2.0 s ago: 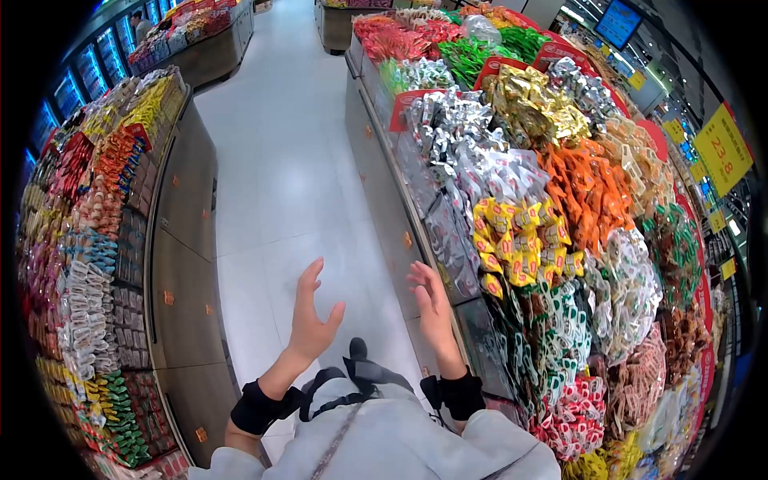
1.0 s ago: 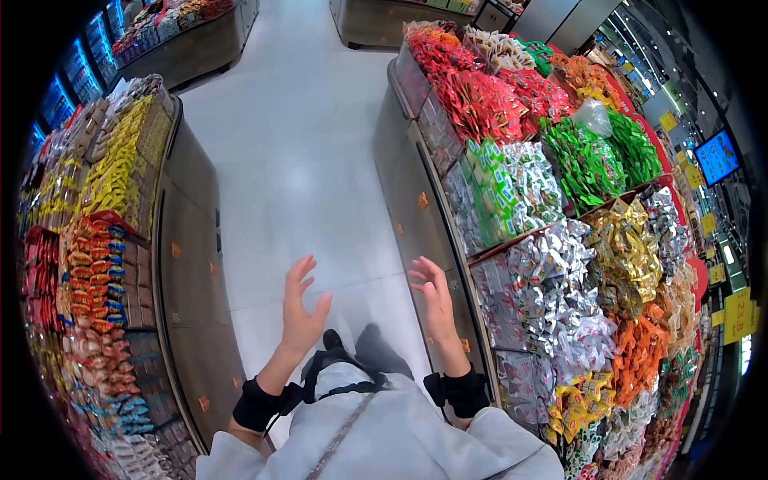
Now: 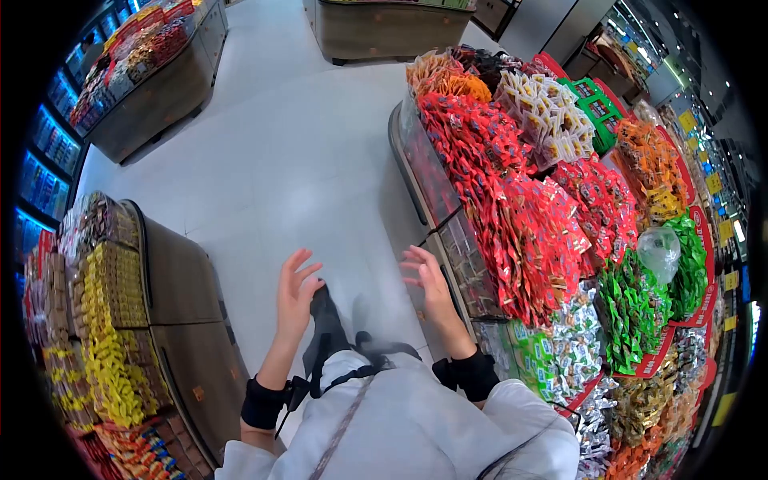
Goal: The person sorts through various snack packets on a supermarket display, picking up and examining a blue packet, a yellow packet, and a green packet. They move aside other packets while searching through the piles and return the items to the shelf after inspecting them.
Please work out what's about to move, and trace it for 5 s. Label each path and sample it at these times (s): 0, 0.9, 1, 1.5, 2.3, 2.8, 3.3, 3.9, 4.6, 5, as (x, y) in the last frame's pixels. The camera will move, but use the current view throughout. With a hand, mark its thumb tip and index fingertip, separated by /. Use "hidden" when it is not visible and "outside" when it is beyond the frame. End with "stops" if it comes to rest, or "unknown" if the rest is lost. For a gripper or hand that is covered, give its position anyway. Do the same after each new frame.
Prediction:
left hand: (312, 276)/(302, 249) (292, 58)/(295, 56) (304, 46)/(307, 44) (358, 8)/(362, 9) outside outside (496, 6)/(500, 10) (529, 21)/(533, 25) (577, 53)/(582, 57) (594, 72)/(598, 76)
right hand: (422, 264)/(412, 247) (351, 63)/(352, 67) (357, 54)/(358, 57) (398, 24)/(400, 30) (427, 1)/(429, 7) (475, 10)/(475, 15) (503, 17)/(505, 23) (533, 28)/(535, 34) (578, 58)/(581, 64) (590, 72)/(592, 76)

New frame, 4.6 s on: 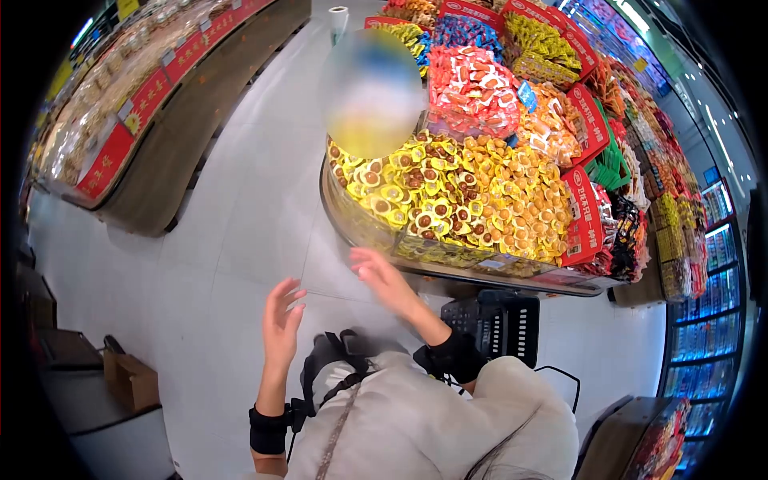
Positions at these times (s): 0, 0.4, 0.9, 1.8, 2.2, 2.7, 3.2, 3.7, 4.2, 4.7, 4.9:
blue snack packet with red label: (527, 96) (527, 96) (527, 96) (526, 93) (532, 90) (561, 70) (417, 66) (305, 90) (298, 59) (290, 42) (291, 32)
left hand: (299, 307)/(290, 280) (295, 201)/(299, 181) (343, 144)/(356, 130) (396, 135)/(404, 125) (396, 134)/(403, 124) (382, 135)/(393, 125) (296, 111)/(311, 102) (242, 111)/(255, 99) (252, 69)/(265, 60) (280, 41)/(289, 40) (283, 31)/(289, 31)
right hand: (360, 271)/(354, 252) (365, 201)/(368, 188) (442, 159)/(452, 148) (517, 101)/(530, 89) (530, 96)/(533, 95) (560, 71)/(561, 73) (412, 65)/(413, 65) (298, 90)/(307, 86) (295, 58)/(299, 57) (292, 42)/(293, 45) (291, 33)/(293, 35)

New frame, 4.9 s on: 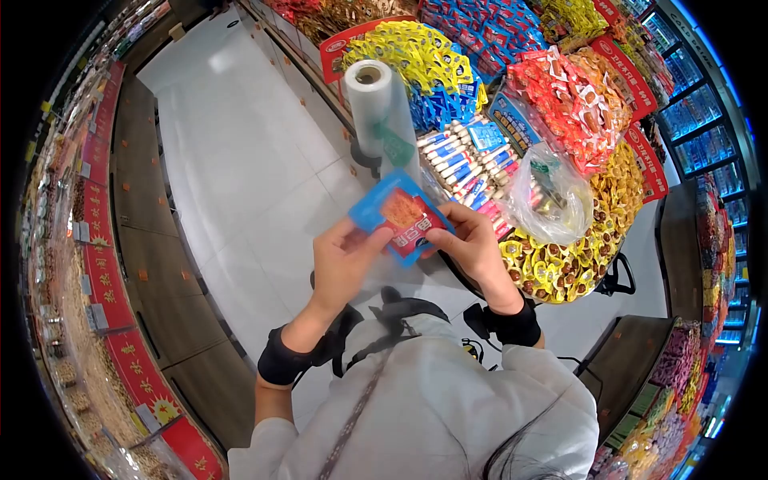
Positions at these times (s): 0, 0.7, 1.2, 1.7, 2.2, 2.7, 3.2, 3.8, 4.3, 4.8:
blue snack packet with red label: (402, 218) (187, 113) (207, 51) outside outside outside outside outside outside outside
left hand: (387, 233)/(387, 217) (207, 135)/(219, 131) (228, 95)/(243, 99) (291, 42)/(296, 47) (325, 12)/(330, 18) outside outside (480, 4)/(479, 4) stops
right hand: (426, 230)/(421, 224) (243, 124)/(248, 128) (259, 51)/(271, 59) (306, 14)/(321, 12) outside outside outside (514, 3)/(519, 4) (507, 11)/(509, 10) (503, 10)/(505, 9)

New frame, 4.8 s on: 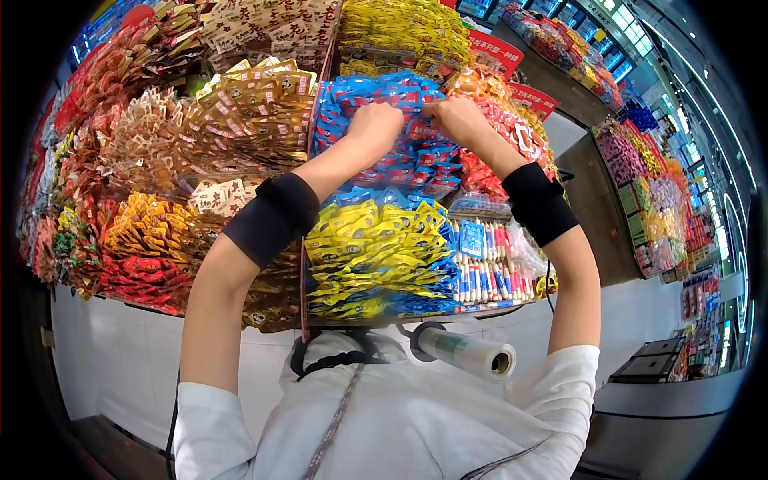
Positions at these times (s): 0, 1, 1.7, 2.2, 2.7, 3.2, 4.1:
blue snack packet with navy label: (470, 239) (470, 239) (470, 239) (470, 239) (470, 239) (469, 239) (476, 214)
left hand: (388, 132)/(389, 129) (386, 136)/(386, 134) (388, 130)/(387, 129) (389, 131)/(389, 128) (405, 172)/(411, 147) (363, 261)/(367, 241) (438, 241)/(438, 229)
right hand: (434, 121)/(432, 117) (433, 125)/(435, 119) (423, 128)/(421, 127) (420, 133)/(419, 130) (501, 175)/(502, 166) (472, 259)/(468, 223) (507, 218)/(488, 212)

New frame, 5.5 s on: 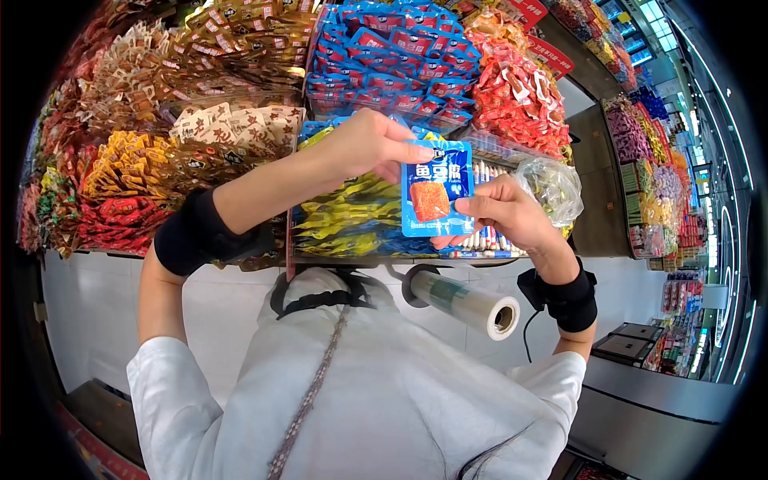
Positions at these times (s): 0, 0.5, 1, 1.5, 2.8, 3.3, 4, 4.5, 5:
blue snack packet with navy label: (437, 188) (436, 188) (430, 191) (408, 206) (460, 276) (400, 314) (393, 254) (374, 239) (372, 242)
left hand: (432, 155)/(426, 163) (433, 154)/(423, 166) (424, 162)/(418, 172) (401, 197)/(397, 197) (324, 226)/(343, 205) (348, 274)/(350, 265) (365, 270)/(362, 253) (358, 273)/(359, 255) (356, 273)/(358, 256)
right hand: (460, 204)/(443, 216) (458, 203)/(448, 219) (451, 204)/(441, 223) (437, 201)/(423, 193) (483, 316)/(495, 313) (417, 337)/(421, 332) (417, 263)/(420, 256) (395, 244)/(397, 239) (393, 245)/(394, 239)

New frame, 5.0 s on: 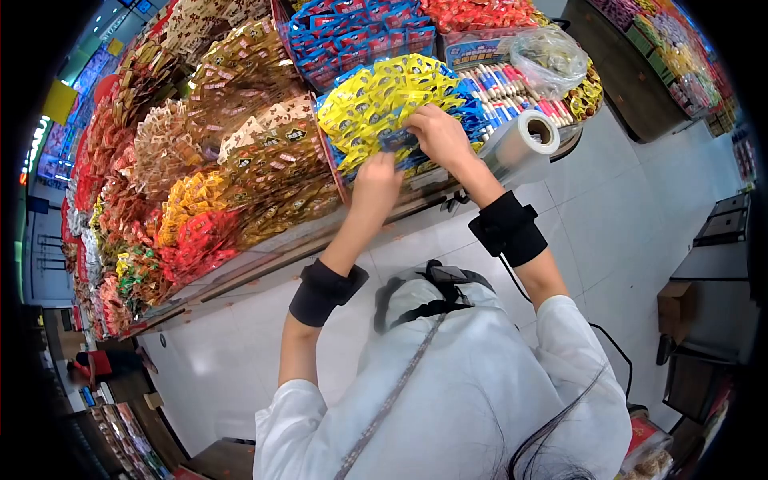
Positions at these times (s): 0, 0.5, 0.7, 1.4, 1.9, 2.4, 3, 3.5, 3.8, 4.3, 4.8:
blue snack packet with navy label: (398, 139) (397, 136) (394, 134) (395, 138) (394, 133) (385, 132) (385, 132) (384, 133) stops
right hand: (413, 129)/(411, 124) (413, 126)/(412, 123) (409, 122)/(409, 118) (417, 130)/(409, 128) (417, 121)/(413, 122) (406, 122)/(402, 120) (402, 121)/(401, 120) (403, 124)/(401, 123) (402, 130)/(401, 129) (402, 132)/(405, 133) (414, 147)/(409, 125)

